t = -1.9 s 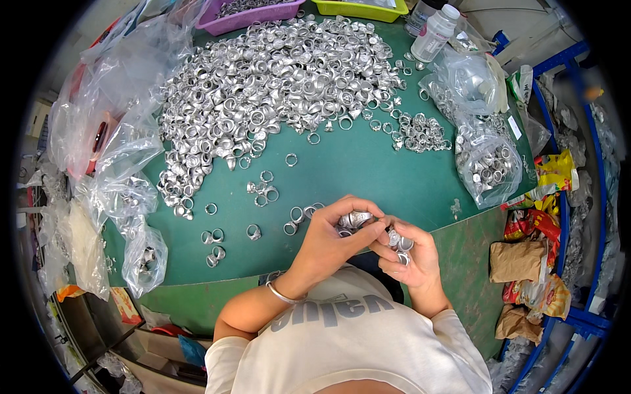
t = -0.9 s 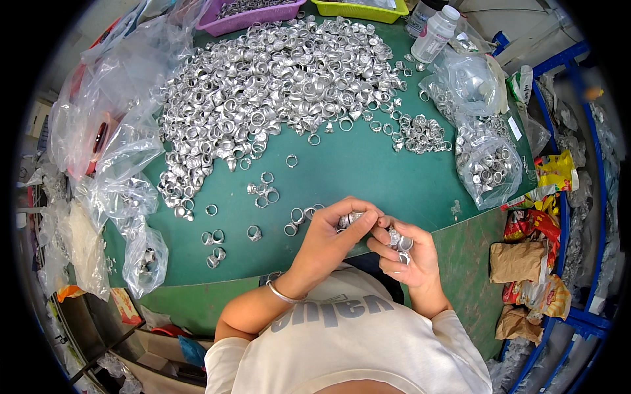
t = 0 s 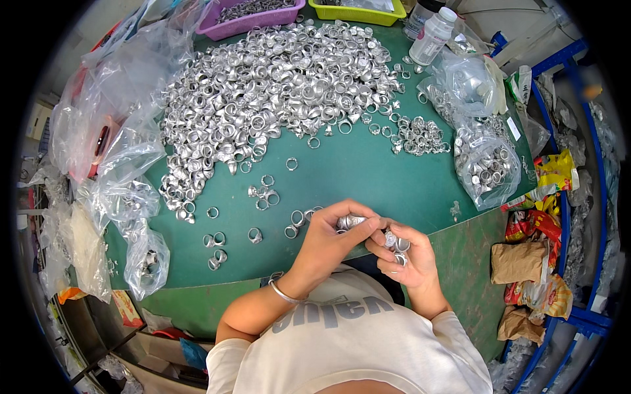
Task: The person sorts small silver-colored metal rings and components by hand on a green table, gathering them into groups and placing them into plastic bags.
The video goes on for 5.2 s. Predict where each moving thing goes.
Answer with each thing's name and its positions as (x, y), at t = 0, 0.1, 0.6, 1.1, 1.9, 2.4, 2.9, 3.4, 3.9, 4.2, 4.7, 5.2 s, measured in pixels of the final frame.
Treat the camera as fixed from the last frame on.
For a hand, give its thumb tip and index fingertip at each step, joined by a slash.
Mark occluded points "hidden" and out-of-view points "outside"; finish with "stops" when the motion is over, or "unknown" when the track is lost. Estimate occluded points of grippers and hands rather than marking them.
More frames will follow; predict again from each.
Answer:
handful of silver signet rings: (397, 246) (397, 246) (397, 246) (399, 244) (401, 245) (408, 226) (420, 216) (487, 156) hidden hidden hidden hidden
handful of silver signet rings: (349, 223) (346, 221) (348, 222) (346, 221) (353, 218) (345, 215) (345, 214) (343, 215) (338, 217) (307, 240) (207, 288) (196, 263)
large silver ring: (255, 235) (255, 235) (255, 235) (255, 235) (255, 235) (255, 235) (255, 235) (255, 235) (255, 235) (255, 235) (238, 233) (222, 231)
left hand: (375, 223)/(378, 222) (373, 220)/(377, 221) (374, 221)/(377, 221) (365, 214)/(372, 218) (373, 217)/(377, 212) (335, 187)/(361, 187) (342, 191)/(362, 187) (343, 191)/(360, 184) (326, 193)/(349, 180) (288, 218)/(307, 209) (188, 283)/(196, 268) (192, 251)/(190, 249)
right hand: (397, 224)/(378, 223) (398, 225)/(379, 223) (397, 224)/(377, 224) (399, 221)/(378, 221) (404, 217)/(376, 220) (424, 206)/(403, 189) (439, 202)/(422, 189) (488, 150)/(500, 146) (489, 167)/(497, 160) (366, 205)/(362, 207) (246, 251)/(223, 224) (245, 259)/(221, 232)

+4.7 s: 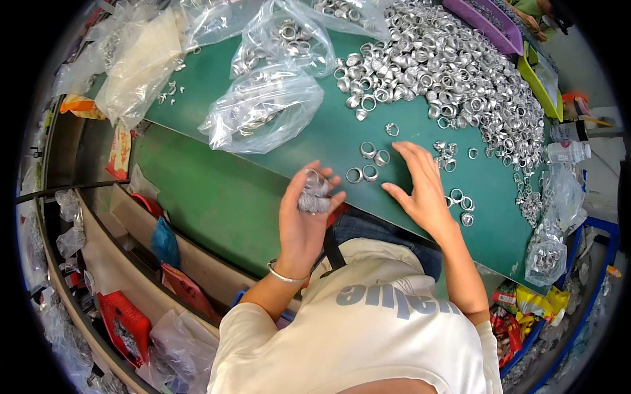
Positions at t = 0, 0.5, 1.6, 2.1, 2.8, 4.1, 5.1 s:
handful of silver signet rings: (314, 193) (324, 158) (325, 146) (323, 133) (318, 137) stops
group of four large silver rings: (461, 205) (461, 205) (461, 205) (461, 205) (460, 205) (280, 56) (275, 43)
large silver ring: (405, 167) (389, 153) (397, 173) (499, 225) stops
left hand: (301, 173)/(320, 163) (337, 143)/(336, 140) (332, 164)/(331, 131) (331, 154)/(340, 137) (441, 202)/(456, 186) (268, 38)/(289, 34) (276, 63)/(279, 48)
right hand: (389, 187)/(398, 148) (379, 193)/(386, 152) (399, 186)/(405, 177) (497, 229)/(503, 224) (448, 209)/(461, 196) (431, 203)/(429, 197) (422, 200)/(420, 194)

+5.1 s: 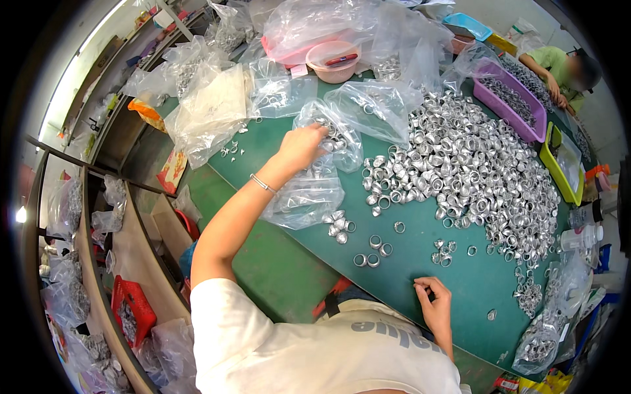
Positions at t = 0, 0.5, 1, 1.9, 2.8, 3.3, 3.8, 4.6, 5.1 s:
bunch of small silver rings: (444, 252) (444, 252) (444, 252) (444, 252) (444, 252) (444, 252) (444, 279) (433, 280) (439, 276)
left hand: (320, 151)/(324, 137) (325, 130)/(330, 131) (325, 131)/(321, 117) (435, 250)/(451, 230) (448, 235)/(457, 213) (443, 241)/(450, 229) (439, 266)/(454, 258) (463, 252)/(466, 249) (435, 291)/(457, 270)
right hand: (418, 287)/(417, 282) (417, 289)/(417, 283) (441, 288)/(441, 297) (455, 266)/(467, 247) (476, 270)/(488, 257) (482, 268)/(491, 258) (491, 269)/(496, 266) (508, 273)/(512, 270) (500, 283)/(510, 276)

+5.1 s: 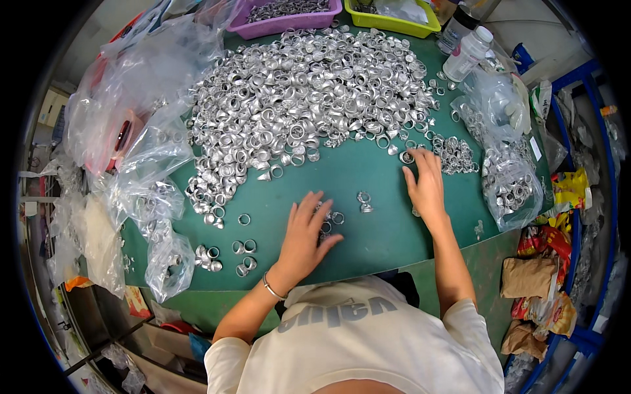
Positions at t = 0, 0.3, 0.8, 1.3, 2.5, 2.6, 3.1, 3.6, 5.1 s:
bunch of small silver rings: (327, 222) (330, 216) (314, 220) (327, 211) (368, 205) (374, 207) (358, 206) (351, 219) (354, 217)
left hand: (334, 237)/(334, 205) (340, 243)/(342, 214) (355, 222)/(366, 203) (344, 231)/(342, 199) (372, 224)/(369, 185) (378, 223)/(379, 188) (358, 230)/(361, 185) (350, 241)/(348, 196) (347, 244)/(335, 203)
right hand: (404, 171)/(408, 157) (405, 163)/(411, 151) (404, 175)/(405, 163) (395, 189)/(394, 175) (407, 189)/(412, 169) (409, 189)/(410, 170) (360, 233)/(369, 180) (355, 241)/(353, 193) (424, 210)/(426, 200)

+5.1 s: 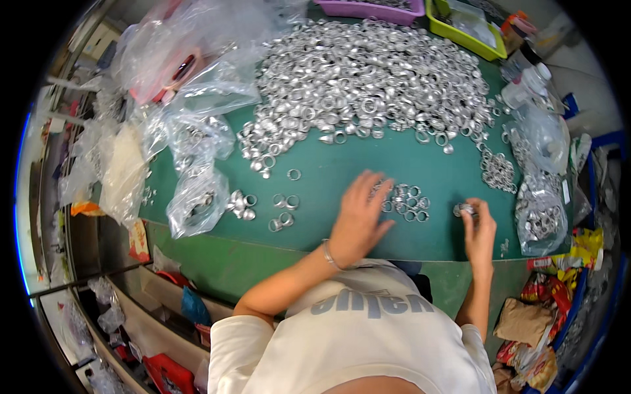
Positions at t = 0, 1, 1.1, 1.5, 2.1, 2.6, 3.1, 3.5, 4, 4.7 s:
bunch of small silver rings: (402, 200) (397, 203) (399, 204) (388, 200) (379, 223) (389, 231) (377, 240) (368, 234) (352, 235) (346, 216)
large silver ring: (469, 209) (488, 219) stops
left hand: (388, 225)/(392, 179) (387, 211)/(394, 191) (386, 212)/(392, 194) (385, 198)/(390, 184) (378, 204)/(391, 205) (387, 211)/(404, 216) (378, 221)/(394, 223) (365, 216)/(383, 213) (348, 217)/(366, 209) (332, 201)/(350, 187)
right hand: (464, 213)/(467, 205) (396, 218)/(406, 187) (395, 216)/(403, 187) (400, 206)/(401, 192) (413, 194)/(414, 185) (401, 232)/(406, 207) (415, 223)/(419, 211) (395, 227)/(396, 208) (378, 223)/(374, 200) (403, 193)/(387, 171)

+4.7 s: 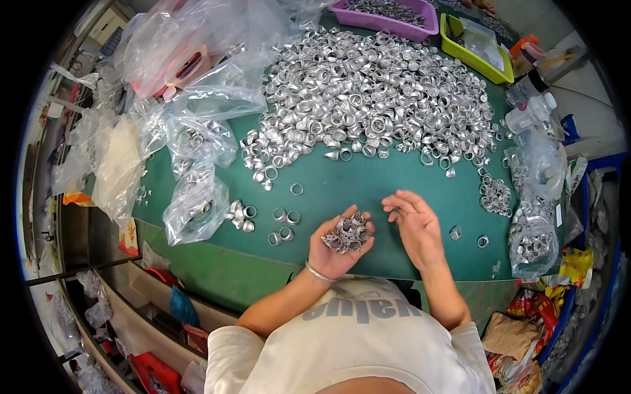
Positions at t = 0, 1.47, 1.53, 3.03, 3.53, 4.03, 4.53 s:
bunch of small silver rings: (347, 233) (358, 233) (372, 228) hidden hidden hidden hidden
small heap of thin silver rings: (495, 195) (495, 195) (495, 195) (482, 195) (480, 198) (479, 203) (465, 203)
left hand: (334, 218)/(352, 205) (357, 206)/(370, 201) (372, 209)/(385, 205) (472, 216)/(491, 178) (474, 215)/(496, 183) (472, 213)/(491, 193) (456, 218)/(477, 190)
right hand: (406, 217)/(392, 194) (434, 218)/(422, 233) (447, 221)/(433, 235) (499, 192)/(504, 184) (499, 192)/(499, 184) (498, 190)/(496, 182) (454, 215)/(477, 179)

